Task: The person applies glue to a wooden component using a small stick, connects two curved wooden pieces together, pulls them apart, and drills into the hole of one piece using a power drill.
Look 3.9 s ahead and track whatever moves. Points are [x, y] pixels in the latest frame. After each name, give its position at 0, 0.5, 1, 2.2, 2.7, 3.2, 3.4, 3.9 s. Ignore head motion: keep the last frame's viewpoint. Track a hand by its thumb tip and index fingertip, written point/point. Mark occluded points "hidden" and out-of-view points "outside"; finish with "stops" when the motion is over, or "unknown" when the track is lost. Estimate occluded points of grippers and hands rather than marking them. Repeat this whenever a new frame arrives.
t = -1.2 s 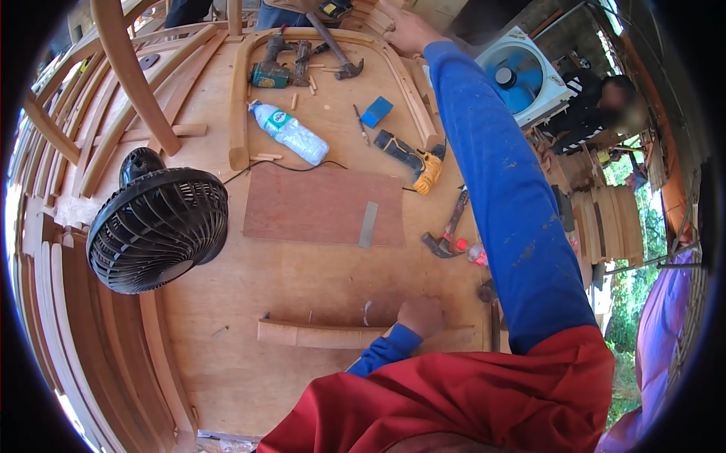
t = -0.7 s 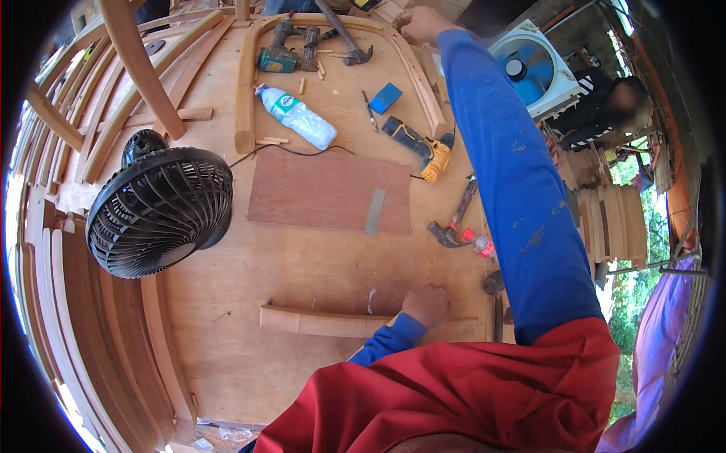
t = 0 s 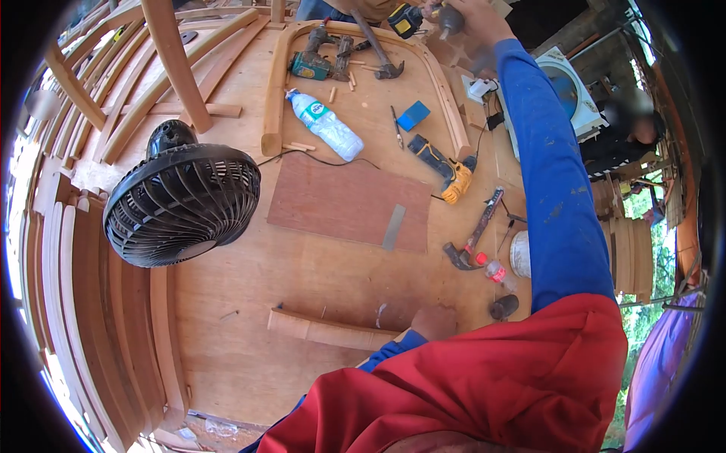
black and yellow cordless drill: [431, 19] [532, 94] [556, 377] [481, 392] [476, 381] [509, 412] [511, 416] [518, 423]
wooden piece with a hole in its square end: hidden hidden [432, 323] [499, 450] [487, 451] [502, 443] [502, 436] [507, 428]
left hand: [452, 324]/[447, 320] [452, 323]/[441, 319] [440, 341]/[438, 308] outside/[514, 433] [487, 446]/[502, 443] [498, 446]/[512, 437] [498, 441]/[510, 432] [497, 436]/[514, 425]
right hand: [450, 0]/[443, 2] [559, 116]/[573, 98] [549, 384]/[559, 369] [486, 411]/[494, 385] [471, 401]/[476, 384] [502, 418]/[506, 409] [499, 426]/[504, 417] [505, 430]/[509, 421]

